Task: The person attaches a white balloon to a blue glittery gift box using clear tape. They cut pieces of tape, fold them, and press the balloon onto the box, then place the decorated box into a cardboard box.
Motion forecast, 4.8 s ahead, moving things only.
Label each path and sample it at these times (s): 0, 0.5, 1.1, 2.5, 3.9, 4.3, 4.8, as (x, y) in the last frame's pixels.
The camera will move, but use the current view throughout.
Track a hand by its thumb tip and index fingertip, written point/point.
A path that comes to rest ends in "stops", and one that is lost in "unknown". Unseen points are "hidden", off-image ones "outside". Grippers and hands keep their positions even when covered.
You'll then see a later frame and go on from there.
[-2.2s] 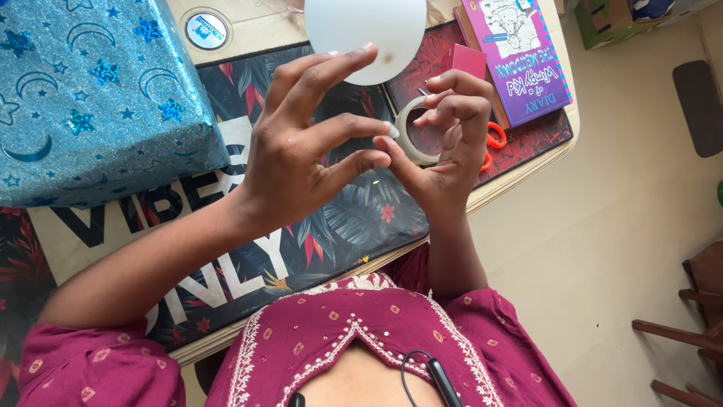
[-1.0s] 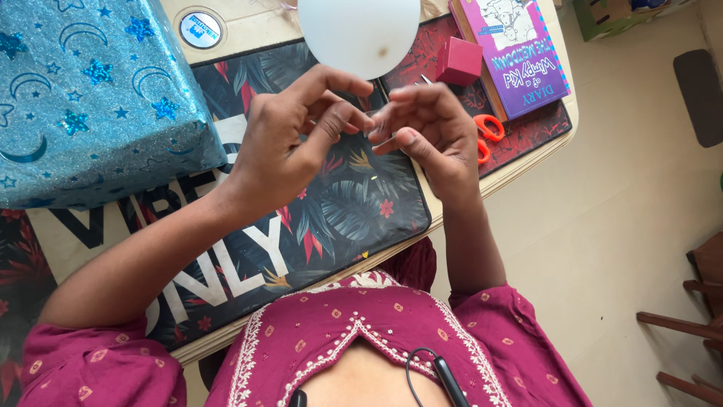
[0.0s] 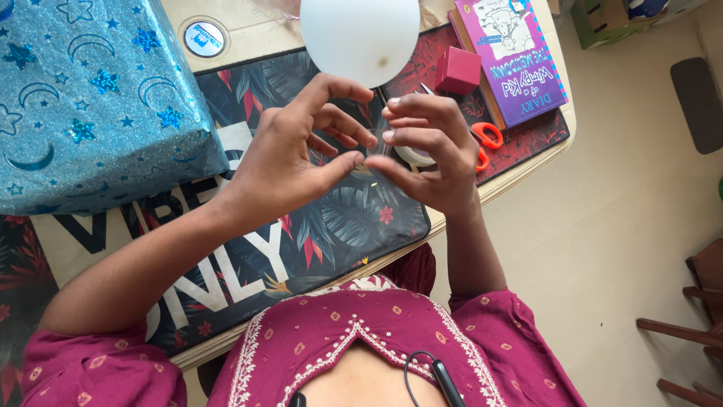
small piece of clear tape: (378, 144) (382, 143) hidden (377, 150) (376, 164) (383, 166) (390, 192)
left hand: (359, 154)/(367, 95) (372, 163)/(376, 125) (370, 155)/(379, 121) (367, 165)/(361, 157) (371, 176)/(367, 162) (378, 180)/(375, 166) (382, 195)/(385, 193)
right hand: (367, 165)/(393, 134) (385, 154)/(401, 146) (382, 151)/(413, 130) (388, 191)/(394, 135) (381, 182)/(385, 155) (391, 178)/(389, 169) (397, 194)/(392, 191)

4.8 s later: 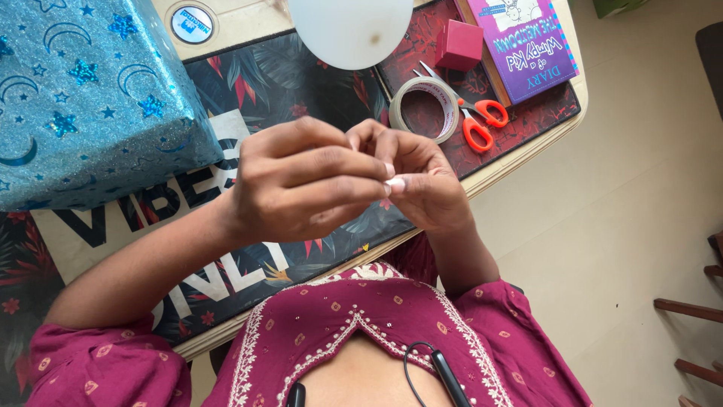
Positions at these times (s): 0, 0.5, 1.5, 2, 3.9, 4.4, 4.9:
white balloon: (350, 15) (350, 15) (350, 15) (350, 15) (350, 15) outside outside
small piece of clear tape: (389, 182) (377, 175) (356, 145) (350, 154) (429, 147) (440, 127) outside
left hand: (380, 186)/(382, 184) (380, 184)/(361, 152) (351, 147)/(338, 72) (359, 162)/(323, 89) (374, 95)/(360, 45) (355, 55)/outside outside
right hand: (396, 184)/(392, 182) (395, 177)/(360, 164) (363, 166)/(408, 127) (356, 158)/(375, 149) (435, 150)/(505, 131) (451, 130)/(477, 76) outside

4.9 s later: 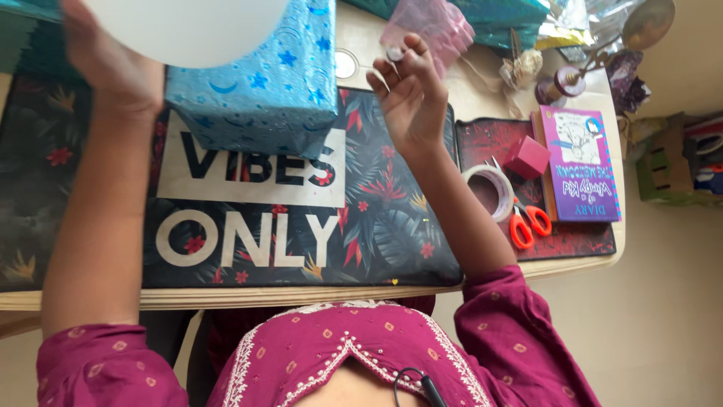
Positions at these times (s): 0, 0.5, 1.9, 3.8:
white balloon: (181, 17) outside (85, 88) outside
blue glittery gift box: (258, 74) (269, 57) (353, 149) (353, 149)
small piece of clear tape: (394, 53) (387, 4) hidden hidden
left hand: (74, 23)/outside (87, 3)/outside (158, 148)/outside (230, 43)/(204, 12)
right hand: (414, 60)/(411, 39) (405, 13)/(374, 10) (311, 105)/(308, 86) (300, 120)/(289, 114)

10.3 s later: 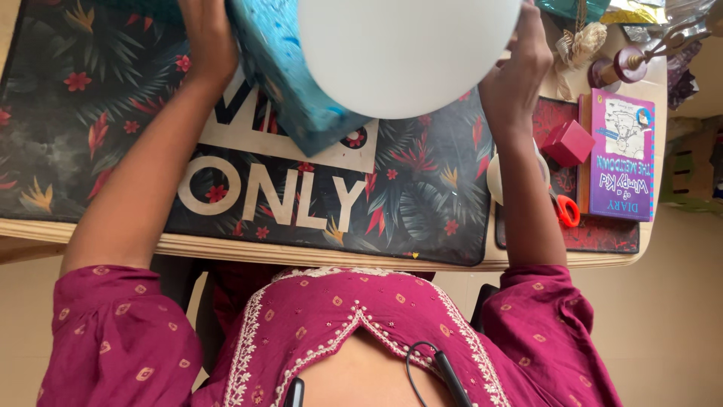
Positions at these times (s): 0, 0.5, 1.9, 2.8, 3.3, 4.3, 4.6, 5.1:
white balloon: (409, 34) (495, 17) (374, 52) stops
blue glittery gift box: (328, 62) (347, 57) (315, 110) stops
roll of clear tape: (517, 177) (517, 177) (534, 182) (596, 238) (559, 237) (553, 228) (552, 231) (558, 228)
right hand: (490, 45)/(505, 13) (430, 5)/outside (511, 215)/(520, 205) (599, 282)/(536, 261) (549, 276)/(513, 260) (553, 251)/(497, 203) (552, 253)/(517, 228) (560, 250)/(500, 201)

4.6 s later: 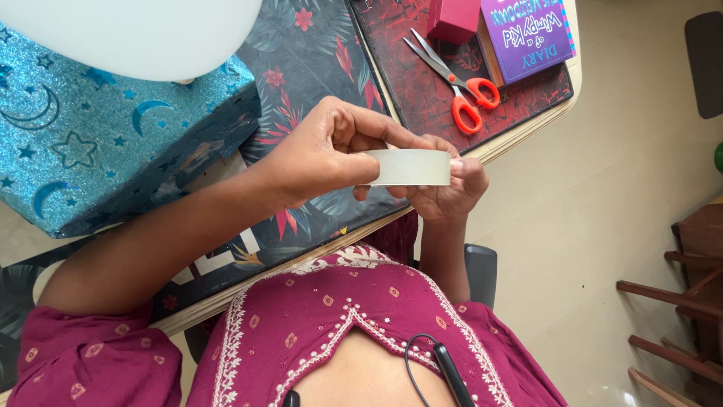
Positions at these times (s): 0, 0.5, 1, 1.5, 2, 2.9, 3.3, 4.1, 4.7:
roll of clear tape: (402, 168) (402, 165) (398, 171) (404, 183) (401, 180) (432, 163) (433, 178) (429, 172) (429, 178)
left hand: (372, 163)/(424, 147) (371, 174)/(433, 147) (371, 162)/(420, 156) (362, 172)/(423, 164) (366, 172)/(424, 162) (384, 140)/(388, 129) (390, 156)/(378, 141) (387, 144)/(393, 129) (389, 153)/(381, 141)
right hand: (461, 159)/(417, 149) (464, 155)/(390, 126) (468, 163)/(407, 158) (471, 171)/(418, 171) (472, 170)/(426, 167) (466, 213)/(446, 191) (463, 226)/(451, 204) (457, 221)/(452, 203) (460, 228)/(453, 208)

